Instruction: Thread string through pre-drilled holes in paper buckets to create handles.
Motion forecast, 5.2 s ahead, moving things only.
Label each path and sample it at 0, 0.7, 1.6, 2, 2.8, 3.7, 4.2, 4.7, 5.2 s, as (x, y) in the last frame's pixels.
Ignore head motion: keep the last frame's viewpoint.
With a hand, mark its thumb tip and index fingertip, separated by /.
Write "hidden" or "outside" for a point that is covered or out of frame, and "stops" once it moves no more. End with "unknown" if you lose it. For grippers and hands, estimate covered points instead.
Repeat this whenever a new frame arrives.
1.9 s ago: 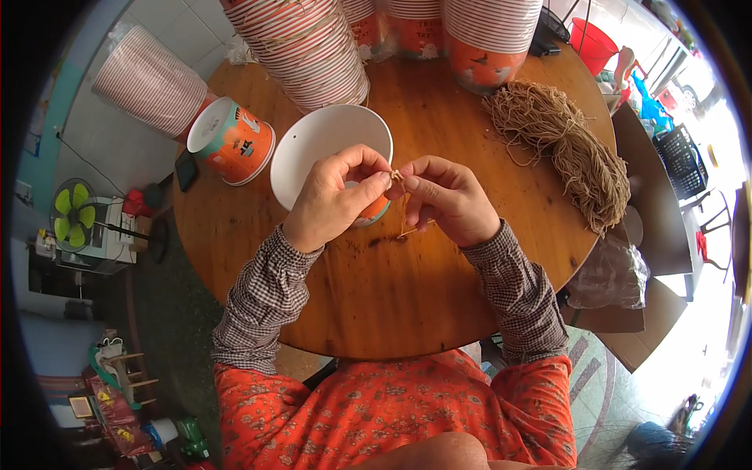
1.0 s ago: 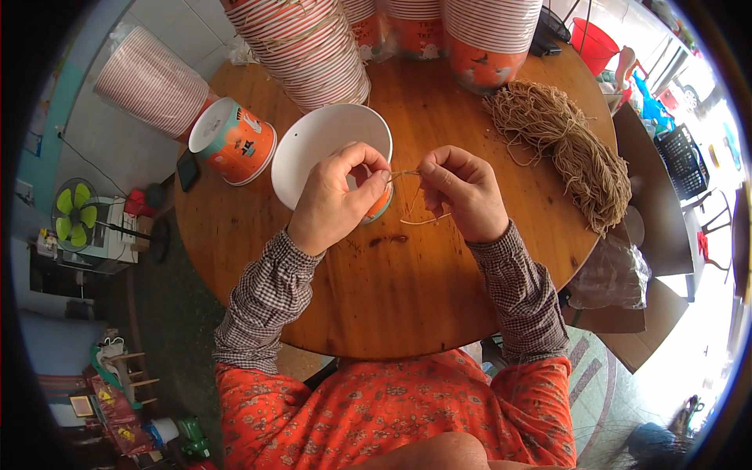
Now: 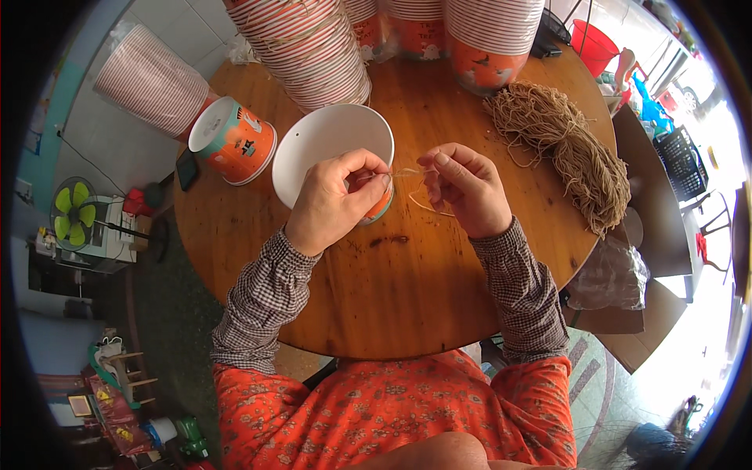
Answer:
piece of tan twine: (416, 194) (406, 184) (405, 190) (408, 189) (398, 188) (405, 182) (405, 190) (393, 176) (384, 163)
left hand: (382, 179)/(381, 173) (386, 184)/(390, 176) (387, 182)/(384, 177) (389, 181)/(384, 176) (383, 181)/(376, 178) (365, 178)/(360, 176) (397, 197)/(393, 182) (386, 188)/(379, 185) (365, 203)/(358, 205)
right hand: (441, 153)/(424, 162) (410, 186)/(407, 170) (400, 195)/(408, 185) (402, 195)/(407, 181) (408, 195)/(409, 187) (422, 185)/(425, 184) (414, 191)/(410, 190) (406, 177)/(408, 169) (408, 123)/(422, 118)

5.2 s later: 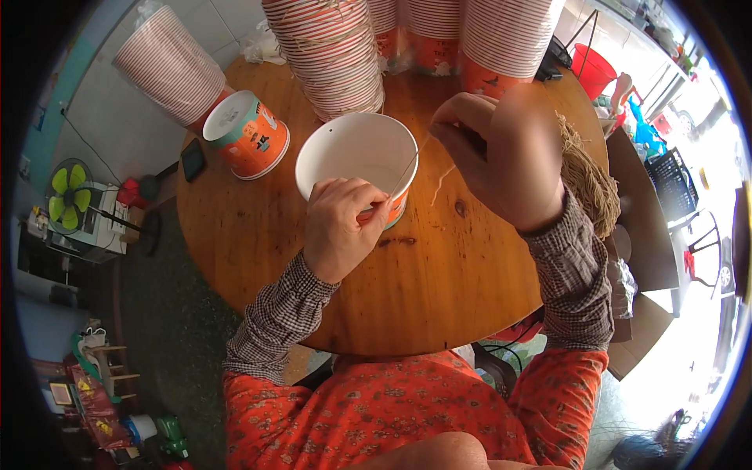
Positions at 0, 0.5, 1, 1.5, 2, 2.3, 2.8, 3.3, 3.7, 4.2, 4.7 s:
orange paper bucket with white interior: (357, 167) (372, 178) (355, 163) (355, 163) (355, 163) (355, 163) (355, 163) (355, 163) (361, 160) (377, 181) (368, 184)
piece of tan twine: (411, 163) (422, 169) (423, 149) (395, 178) (398, 172) (406, 180) (405, 179) (347, 175) (435, 127) (420, 136) (419, 150)
left hand: (384, 202)/(377, 202) (334, 221)/(337, 216) (312, 172)/(314, 149) (426, 200)/(439, 218) (437, 225)/(425, 226) (417, 200)/(415, 220) (415, 208)/(407, 218) (407, 195)/(401, 185) (405, 205)/(399, 171) (349, 219)/(342, 212) (355, 233)/(350, 232)
right hand: (443, 129)/(454, 126) (498, 108)/(493, 109) (503, 103)/(490, 99) (480, 140)/(466, 136) (449, 217)/(437, 221) (446, 215)/(444, 220) (431, 227)/(431, 225) (419, 194)/(419, 192) (512, 112)/(509, 111) (422, 183)/(426, 177) (411, 202)/(415, 197)

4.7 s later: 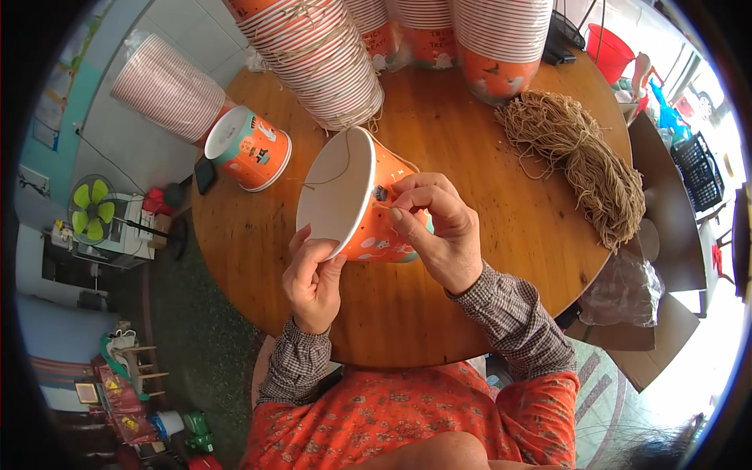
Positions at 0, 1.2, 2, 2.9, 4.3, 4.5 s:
orange paper bucket with white interior: (355, 197) (343, 202) (334, 212) (336, 210) (361, 181) (366, 181)
piece of tan twine: (399, 159) (330, 176) (317, 180) (323, 213) (352, 163) (368, 176)
left hand: (342, 250)/(337, 248) (359, 258)/(354, 250) (376, 203)/(378, 197) (395, 242)/(393, 193) (400, 221)/(402, 217) (396, 214)/(405, 211)
right hand: (394, 217)/(398, 212) (397, 219)/(402, 211) (395, 207)/(397, 204) (405, 213)/(409, 210) (402, 211)/(389, 197) (417, 201)/(415, 187)

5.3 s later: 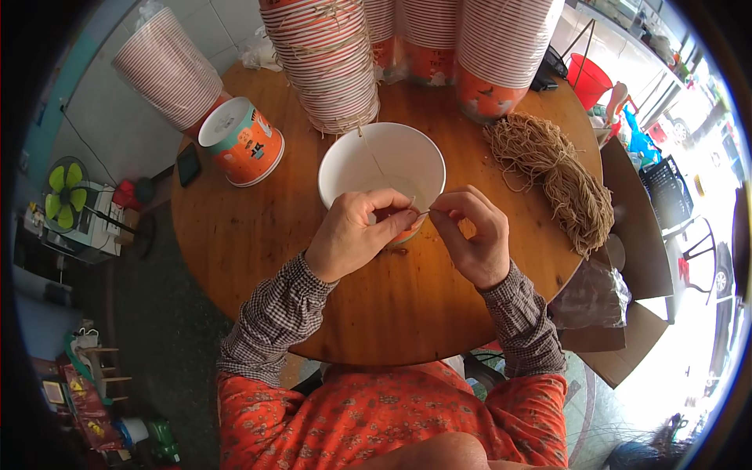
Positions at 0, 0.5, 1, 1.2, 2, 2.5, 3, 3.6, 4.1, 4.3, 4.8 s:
orange paper bucket with white interior: (383, 179) (390, 181) (392, 178) (393, 176) (393, 176) (394, 177) (398, 176) (397, 176) (385, 177) stops
piece of tan twine: (383, 174) (383, 168) (381, 160) (382, 160) (393, 162) (395, 165) (406, 169) (405, 171) (384, 167) stops
left hand: (410, 217)/(413, 210) (405, 212)/(403, 201) (419, 220)/(418, 185) (421, 223)/(418, 184) (430, 215)/(432, 193) (426, 212)/(424, 176) (420, 204)/(414, 190) (422, 214)/(424, 205) (418, 202)/(423, 208) (418, 204)/(424, 207) (407, 205)/(409, 199)
right hand: (438, 216)/(437, 209) (450, 235)/(450, 228) (430, 216)/(429, 206) (428, 217)/(426, 209) (444, 224)/(443, 214) (442, 209)/(439, 201) (440, 220)/(442, 213) (438, 222)/(444, 211) (429, 222)/(437, 205) (432, 217)/(437, 203) (439, 201)/(440, 195)

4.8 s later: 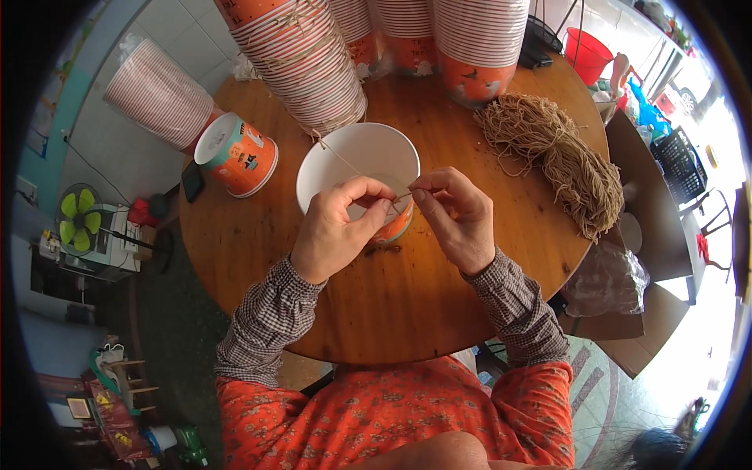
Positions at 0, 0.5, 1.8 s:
left hand: (385, 203)/(387, 197) (392, 208)/(391, 200) (393, 220)/(391, 219)
right hand: (417, 195)/(418, 189) (408, 191)/(402, 192) (412, 189)/(410, 187)

